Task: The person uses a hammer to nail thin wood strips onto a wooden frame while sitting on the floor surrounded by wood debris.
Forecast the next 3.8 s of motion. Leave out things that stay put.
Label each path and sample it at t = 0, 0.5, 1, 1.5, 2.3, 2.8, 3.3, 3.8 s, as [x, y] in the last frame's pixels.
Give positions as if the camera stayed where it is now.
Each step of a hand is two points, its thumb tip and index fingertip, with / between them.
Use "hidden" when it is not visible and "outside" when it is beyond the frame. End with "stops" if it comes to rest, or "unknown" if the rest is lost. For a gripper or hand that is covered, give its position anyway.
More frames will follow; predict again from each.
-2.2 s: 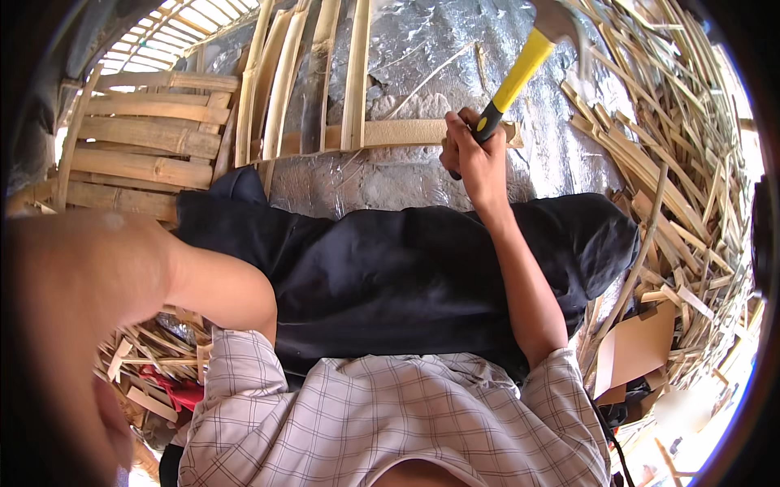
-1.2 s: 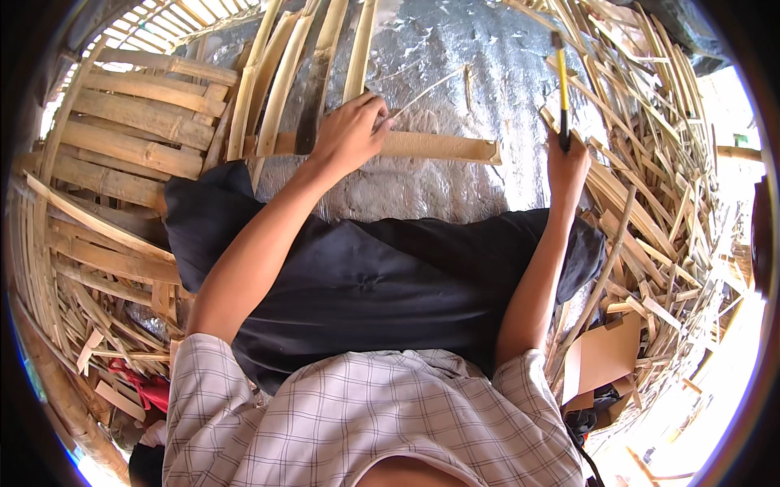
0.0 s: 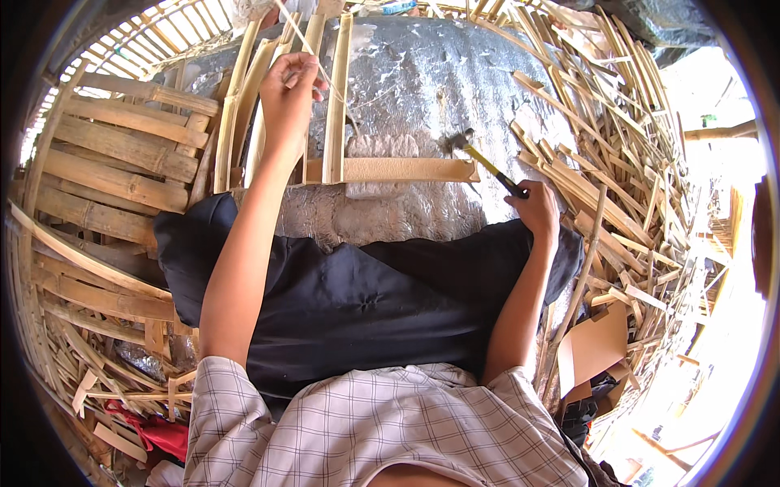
claw hammer with yellow and black handle: [485, 163] [472, 137] [472, 102] [448, 44] [480, 120] [462, 125] stops
long thin bamboo splinter: [312, 55] [316, 75] [309, 67] [294, 64] [363, 67] [370, 78] hidden hidden
short bamboo scrap: [441, 110] [441, 90] hidden hidden hidden hidden hidden hidden
left hand: [316, 62]/[316, 61] [303, 61]/[305, 65] [294, 55]/[296, 64] [291, 56]/[295, 68] [379, 97]/[378, 102] [364, 121]/[358, 120] [292, 96]/[292, 86] [306, 95]/[310, 96]
right hand: [507, 198]/[518, 186] [489, 175]/[498, 168] [486, 130]/[490, 125] [449, 50]/[454, 56] [500, 146]/[502, 142] [425, 147]/[429, 149] [439, 146]/[449, 125] [446, 146]/[446, 146]

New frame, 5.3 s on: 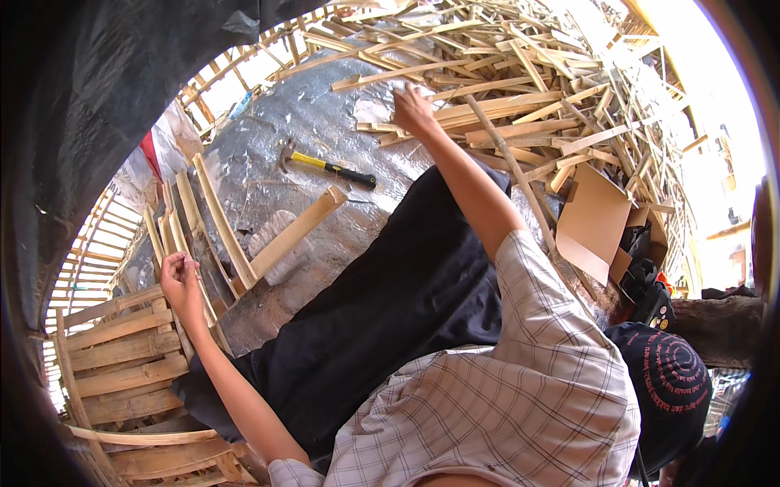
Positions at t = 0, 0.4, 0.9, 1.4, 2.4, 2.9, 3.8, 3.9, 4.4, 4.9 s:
flat bamboo slat: hidden [461, 91] [345, 114] [341, 126] [332, 123] [242, 199] [235, 207] stops
left hand: [187, 257]/[187, 255] [184, 256]/[184, 256] [189, 257]/[189, 258] [192, 256]/[190, 255] [213, 247]/[210, 249] [247, 243]/[243, 241] stops
right hand: [406, 107]/[398, 100] [423, 124]/[417, 114] [333, 157]/[321, 152] [378, 150]/[358, 158] [339, 138]/[338, 137] [268, 219]/[271, 214] [261, 228]/[250, 208] [261, 228]/[248, 207] [263, 227]/[255, 219] [266, 228]/[258, 223]

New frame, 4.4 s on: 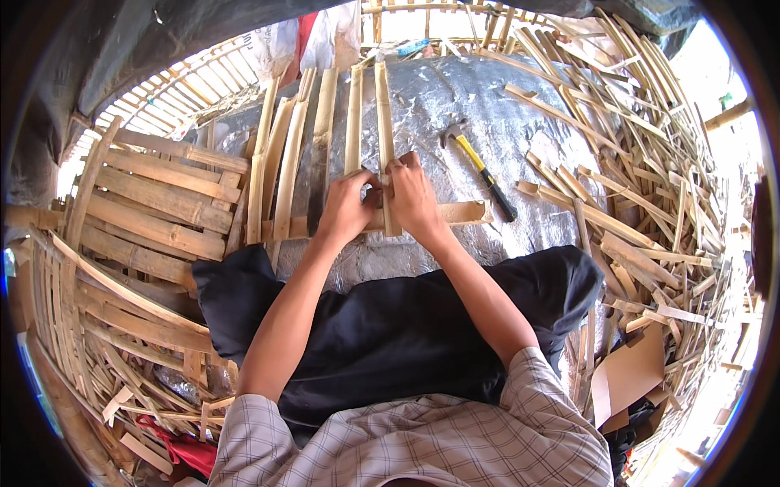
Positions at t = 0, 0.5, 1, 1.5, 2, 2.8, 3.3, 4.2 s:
claw hammer with yellow and black handle: [478, 164] [478, 164] [478, 164] [478, 164] [478, 164] [478, 164] [478, 164] [481, 138]
left hand: [374, 192]/[376, 185] [372, 190]/[373, 183] [367, 187]/[368, 181] [372, 189]/[371, 183] [373, 194]/[371, 187] [383, 204]/[383, 198] [390, 204]/[387, 201] [389, 206]/[384, 203]
right hand: [396, 184]/[393, 170] [397, 187]/[393, 177] [398, 181]/[395, 171] [392, 178]/[393, 175] [389, 186]/[387, 174] [391, 185]/[391, 173] [506, 180]/[502, 163] [490, 173]/[499, 180]

